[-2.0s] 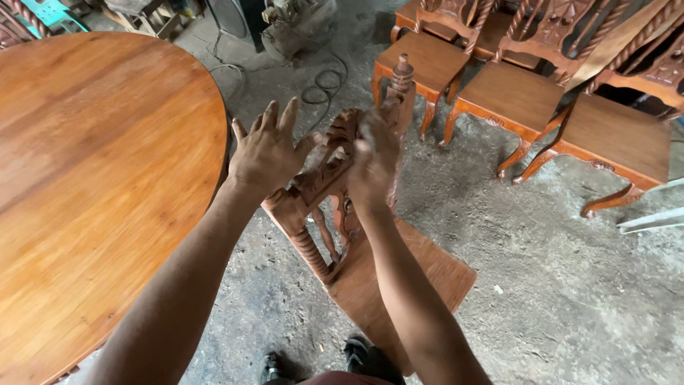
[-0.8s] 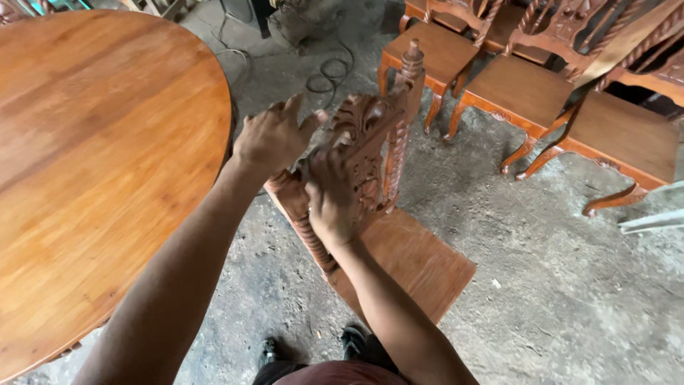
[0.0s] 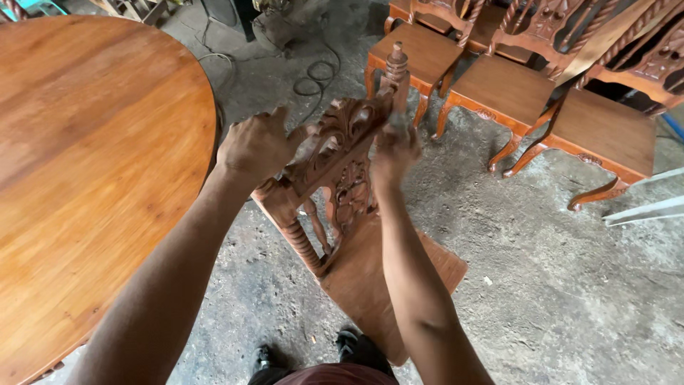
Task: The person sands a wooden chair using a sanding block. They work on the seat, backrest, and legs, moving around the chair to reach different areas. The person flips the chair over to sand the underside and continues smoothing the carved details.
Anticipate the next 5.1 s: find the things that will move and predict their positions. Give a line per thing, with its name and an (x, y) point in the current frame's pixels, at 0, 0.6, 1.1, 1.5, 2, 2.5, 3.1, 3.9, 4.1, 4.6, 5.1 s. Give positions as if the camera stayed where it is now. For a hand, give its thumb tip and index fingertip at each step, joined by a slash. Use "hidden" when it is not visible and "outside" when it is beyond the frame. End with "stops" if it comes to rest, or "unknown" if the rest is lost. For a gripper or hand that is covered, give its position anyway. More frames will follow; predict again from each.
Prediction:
folded gray sandpaper: (395, 128) (342, 200) (363, 195) (335, 207) (374, 168) (343, 177) (366, 178) (345, 159) (383, 110) (369, 92) (359, 201)
left hand: (311, 128)/(282, 108) (316, 136)/(285, 107) (319, 132)/(286, 116) (315, 132)/(286, 120) (326, 105)/(287, 84) (278, 78)/(272, 102) (303, 91)/(270, 84) (303, 98)/(275, 91) (301, 96)/(273, 93) (310, 96)/(277, 84) (320, 91)/(290, 80)
right hand: (387, 137)/(378, 139) (341, 195)/(339, 181) (354, 194)/(350, 181) (342, 204)/(332, 193) (368, 176)/(366, 165) (342, 190)/(339, 178) (370, 173)/(371, 167) (361, 144)/(358, 138) (381, 120)/(367, 126) (364, 103)/(364, 89) (360, 199)/(365, 189)

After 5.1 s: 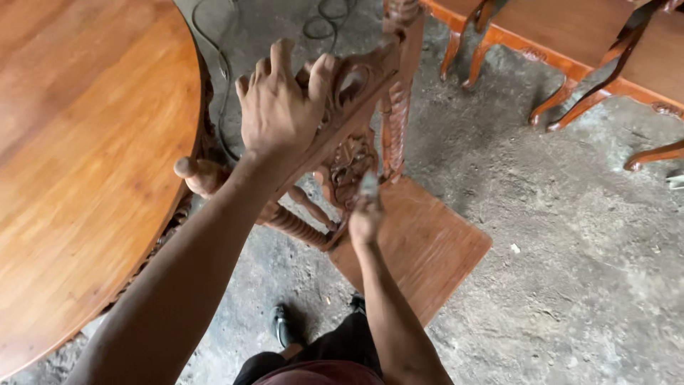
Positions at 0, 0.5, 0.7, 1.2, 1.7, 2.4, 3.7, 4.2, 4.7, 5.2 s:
folded gray sandpaper: (369, 185) (372, 213) (343, 193) (337, 227) (374, 227) (328, 204) (347, 237) (290, 307) (273, 344) (366, 380)
left hand: (327, 60)/(286, 43) (331, 68)/(293, 59) (330, 70)/(292, 66) (331, 77)/(292, 62) (342, 77)/(296, 52) (344, 76)/(303, 68) (299, 274)/(285, 239) (238, 333)/(252, 310) (267, 338)/(278, 344) (356, 384)/(362, 384)
right hand: (370, 184)/(375, 172) (361, 205)/(366, 191) (338, 207)/(345, 189) (348, 214)/(358, 206) (377, 206)/(368, 203) (331, 218)/(335, 196) (346, 243)/(340, 219) (289, 310)/(286, 299) (274, 384)/(289, 339) outside/(401, 383)

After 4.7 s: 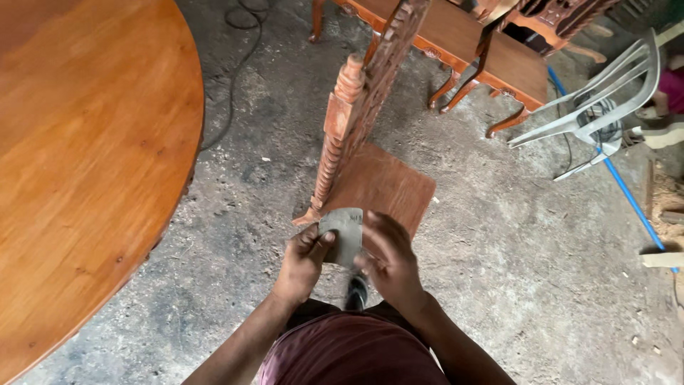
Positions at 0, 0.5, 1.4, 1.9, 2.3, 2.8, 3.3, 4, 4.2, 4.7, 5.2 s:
folded gray sandpaper: (342, 234) (415, 252) (470, 234) (515, 186) (530, 163) (408, 161) (380, 138) (383, 120) (364, 150) (350, 183) (351, 182)
left hand: (330, 236)/(338, 241) (405, 259)/(409, 259) (467, 238)/(458, 234) (517, 195)/(497, 182) (536, 174)/(528, 160) (415, 160)/(400, 157) (390, 142)/(377, 139) (391, 119)/(376, 116) (375, 155)/(363, 152) (357, 185)/(348, 183) (353, 179)/(351, 175)
right hand: (356, 255)/(362, 221) (434, 261)/(442, 247) (603, 266)/(590, 252) (524, 181)/(527, 184) (520, 161)/(513, 162) (460, 20)/(435, 1) (422, 49)/(406, 29) (422, 41)/(402, 14) (430, 36)/(407, 2) (429, 34)/outside (430, 33)/outside

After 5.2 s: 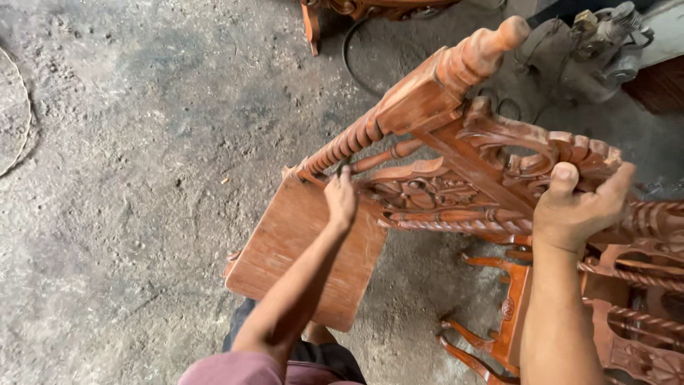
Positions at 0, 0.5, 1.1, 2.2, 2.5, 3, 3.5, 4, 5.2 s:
folded gray sandpaper: (344, 171) (389, 159) (405, 161) (347, 155) (377, 192) (424, 169) (431, 283) outside (480, 218)
left hand: (348, 169)/(352, 173) (385, 176)/(380, 155) (408, 162)/(411, 146) (350, 163)/(352, 141) (378, 196)/(378, 177) (423, 179)/(431, 161) (411, 279)/(415, 272) outside (625, 53)/(609, 21)
right hand: (557, 180)/(591, 167) (559, 179)/(585, 176) (564, 172)/(592, 173) (569, 174)/(593, 173) (573, 171)/(598, 173) (571, 158)/(603, 164) (515, 293)/(506, 276) outside (483, 215)/(478, 210)

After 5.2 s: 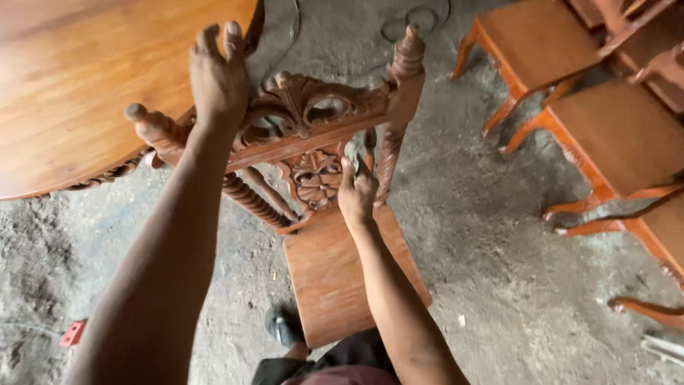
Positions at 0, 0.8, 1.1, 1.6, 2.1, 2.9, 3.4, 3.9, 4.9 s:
folded gray sandpaper: (354, 157) (361, 195) (366, 202) (369, 203) (390, 201) (372, 182) (356, 181) (371, 167) (378, 141)
left hand: (239, 28)/(219, 20) (242, 62)/(238, 43) (251, 63)/(249, 61) (255, 71)/(253, 70) (260, 71)/(260, 73) (236, 59)/(232, 52) unknown
right hand: (349, 157)/(350, 152) (354, 192)/(352, 190) (368, 208)/(364, 196) (368, 204)/(356, 211) (382, 204)/(387, 196) (368, 180)/(373, 171) (369, 195)/(357, 178) (381, 165)/(365, 164) (352, 141)/(358, 126)

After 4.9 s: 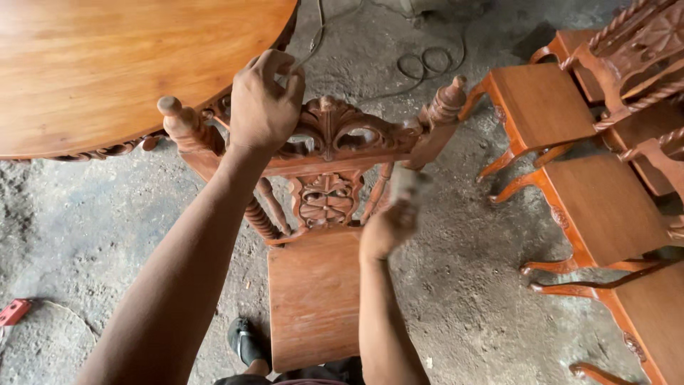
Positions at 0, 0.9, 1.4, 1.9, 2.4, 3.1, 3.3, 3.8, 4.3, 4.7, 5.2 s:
folded gray sandpaper: (406, 185) (430, 165) (329, 177) (276, 209) (254, 206) (309, 203) (312, 245) (322, 265) (248, 170) (246, 206) (218, 160)
left hand: (294, 65)/(289, 61) (297, 60)/(294, 63) (291, 81)/(291, 63) (291, 82)/(287, 66) (289, 77)/(289, 70) (323, 107)/(295, 62) (326, 104)/(303, 74) (306, 163)/(304, 118) (182, 152)/(186, 133) (181, 142)/(190, 104) (243, 224)/(253, 198)
right hand: (381, 180)/(390, 166) (416, 170)/(429, 153) (325, 190)/(338, 174) (275, 207)/(277, 196) (266, 212)/(271, 193) (305, 209)/(319, 197) (311, 241)/(321, 231) (320, 272)/(327, 256) (237, 184)/(236, 168) (236, 212)/(250, 194) (208, 178)/(229, 153)

